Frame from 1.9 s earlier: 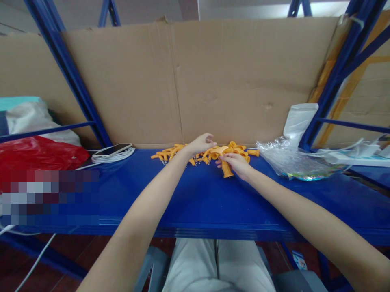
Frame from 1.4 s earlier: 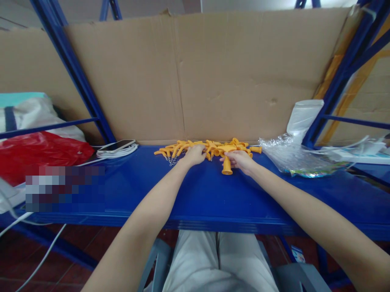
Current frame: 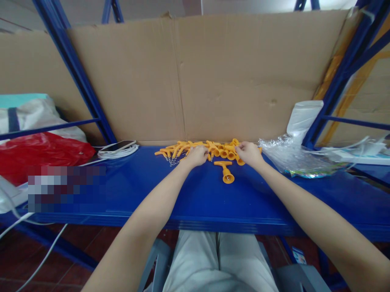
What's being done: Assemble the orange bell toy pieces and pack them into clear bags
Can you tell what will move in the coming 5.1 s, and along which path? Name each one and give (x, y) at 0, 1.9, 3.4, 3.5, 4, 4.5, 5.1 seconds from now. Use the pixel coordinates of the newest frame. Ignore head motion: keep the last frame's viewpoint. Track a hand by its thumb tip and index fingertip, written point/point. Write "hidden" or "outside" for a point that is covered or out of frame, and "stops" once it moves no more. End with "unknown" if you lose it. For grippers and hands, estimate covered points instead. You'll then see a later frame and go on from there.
orange T-handle with metal spiral: hidden (207, 133) (209, 136) (209, 135) (215, 135) (215, 133) (220, 134)
orange bell-shaped piece: (240, 159) (239, 157) (226, 154) stops
left hand: (205, 154)/(208, 155) (204, 128)/(207, 130) (202, 130)/(205, 135) (203, 129)/(207, 135) (209, 128)/(213, 134) (210, 126)/(213, 133) (215, 126)/(219, 132)
right hand: (237, 147)/(237, 153) (234, 157)/(239, 158) (223, 160)/(229, 157) (222, 160)/(228, 157) (220, 159)/(227, 157) (218, 160)/(224, 159) (218, 158)/(226, 156)

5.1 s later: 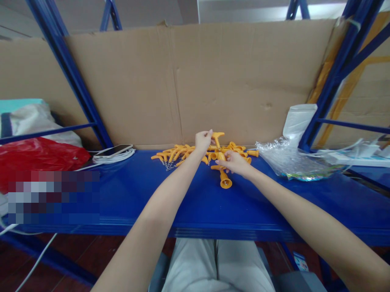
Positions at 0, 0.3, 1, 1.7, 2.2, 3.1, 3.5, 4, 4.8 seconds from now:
left hand: (212, 130)/(215, 135) (215, 132)/(218, 137) (216, 133)/(217, 138) (221, 143)/(219, 141) (223, 143)/(219, 139) (225, 146)/(222, 137) (225, 145)/(221, 137) (224, 144)/(219, 135) (223, 142)/(218, 134)
right hand: (215, 162)/(223, 160) (217, 159)/(223, 158) (217, 159)/(223, 158) (217, 161)/(223, 160) (217, 160)/(223, 159) (218, 158)/(224, 158) (219, 155)/(221, 157) (220, 153)/(221, 156) (219, 151)/(220, 155)

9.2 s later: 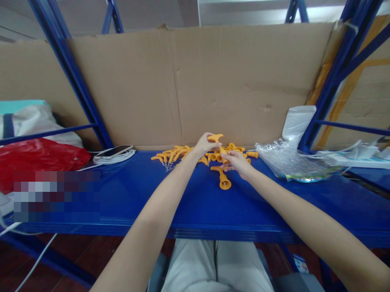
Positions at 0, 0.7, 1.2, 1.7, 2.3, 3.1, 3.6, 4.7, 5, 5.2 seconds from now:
orange T-handle with metal spiral: (216, 138) (203, 148) stops
left hand: (222, 144)/(215, 137) (215, 151)/(208, 151) (215, 152)/(206, 153) (216, 152)/(207, 153) (216, 152)/(206, 153) (216, 151)/(205, 153) (216, 151)/(207, 152) (217, 149)/(206, 151) (215, 148)/(205, 150) (213, 148)/(204, 149)
right hand: (221, 155)/(223, 157) (218, 158)/(219, 157) (218, 157)/(222, 155) (220, 153)/(224, 157) (220, 157)/(222, 154) (219, 154)/(223, 155) (220, 152)/(226, 155) (220, 149)/(229, 160) (220, 147)/(226, 158) (220, 153)/(224, 152)

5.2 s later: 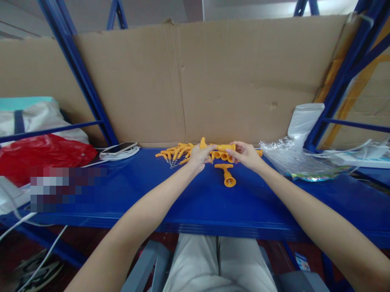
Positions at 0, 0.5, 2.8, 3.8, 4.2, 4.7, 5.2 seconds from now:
orange T-handle with metal spiral: (205, 145) (207, 146) hidden (204, 154) (212, 165) (208, 167) (208, 166)
orange bell-shaped piece: (228, 148) (230, 150) (226, 149) (214, 168) (213, 179) (206, 179) (206, 178)
right hand: (225, 150)/(228, 149) (229, 140)/(232, 154) (227, 146)/(225, 150) (230, 157)/(231, 161) (222, 167)/(221, 166) stops

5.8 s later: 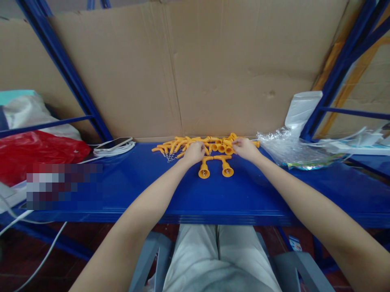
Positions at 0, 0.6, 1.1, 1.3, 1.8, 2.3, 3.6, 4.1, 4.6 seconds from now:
left hand: (202, 150)/(204, 151) (205, 152)/(208, 148) (199, 149)/(202, 147) (202, 147)/(203, 145) (207, 148)/(208, 144) (200, 146)/(203, 145) (185, 135)/(188, 136) (180, 139)/(183, 140) (178, 133)/(178, 132)
right hand: (233, 146)/(230, 146) (240, 144)/(236, 144) (241, 143)/(237, 144) (240, 143)/(237, 144) (240, 143)/(236, 144) (240, 144)/(236, 145) (214, 139)/(210, 136) (206, 143)/(202, 142) (200, 132)/(202, 132)

